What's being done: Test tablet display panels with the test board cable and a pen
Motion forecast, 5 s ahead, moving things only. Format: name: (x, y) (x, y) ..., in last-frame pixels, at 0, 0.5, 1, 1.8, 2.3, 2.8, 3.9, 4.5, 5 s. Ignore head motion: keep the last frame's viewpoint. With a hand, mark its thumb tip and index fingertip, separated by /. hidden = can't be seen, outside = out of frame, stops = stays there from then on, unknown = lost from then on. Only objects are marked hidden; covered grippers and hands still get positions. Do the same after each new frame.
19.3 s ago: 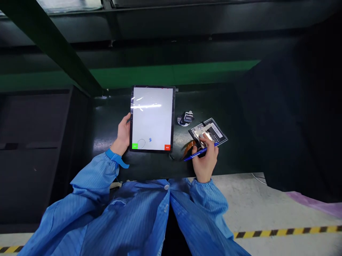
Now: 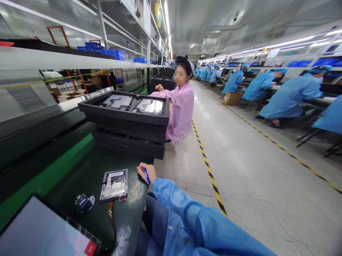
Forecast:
tablet display panel: hidden hidden outside (56, 238) (56, 239) (58, 242) hidden outside (57, 244)
blue pen: (146, 175) (146, 175) (149, 176) (147, 177) (147, 177) (147, 177) (147, 176) (146, 177) (120, 234)
right hand: (135, 167)/(138, 169) (135, 167)/(138, 169) (136, 168)/(140, 172) (136, 170)/(142, 174) (135, 170)/(142, 174) (135, 170)/(143, 174) (135, 169)/(138, 170) (135, 167)/(139, 170) (91, 234)/(101, 234)

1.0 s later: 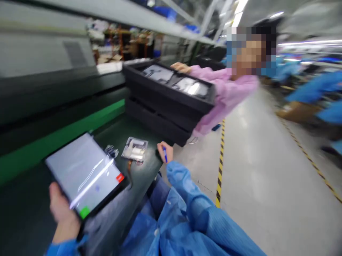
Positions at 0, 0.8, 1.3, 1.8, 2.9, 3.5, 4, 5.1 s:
tablet display panel: (85, 174) (92, 166) (92, 167) (92, 169) hidden (84, 177) (92, 170) (92, 166)
blue pen: (165, 154) (165, 154) (164, 154) (164, 155) (163, 154) (163, 154) (135, 185) (120, 191)
left hand: (60, 185)/(71, 177) (57, 182)/(77, 169) (58, 182)/(81, 169) (59, 181)/(77, 170) unknown
right hand: (156, 143)/(158, 148) (156, 145)/(160, 151) (155, 144)/(160, 151) (156, 144)/(160, 151) (155, 143)/(157, 146) (156, 142)/(158, 146) (116, 175)/(121, 178) (103, 185)/(113, 191)

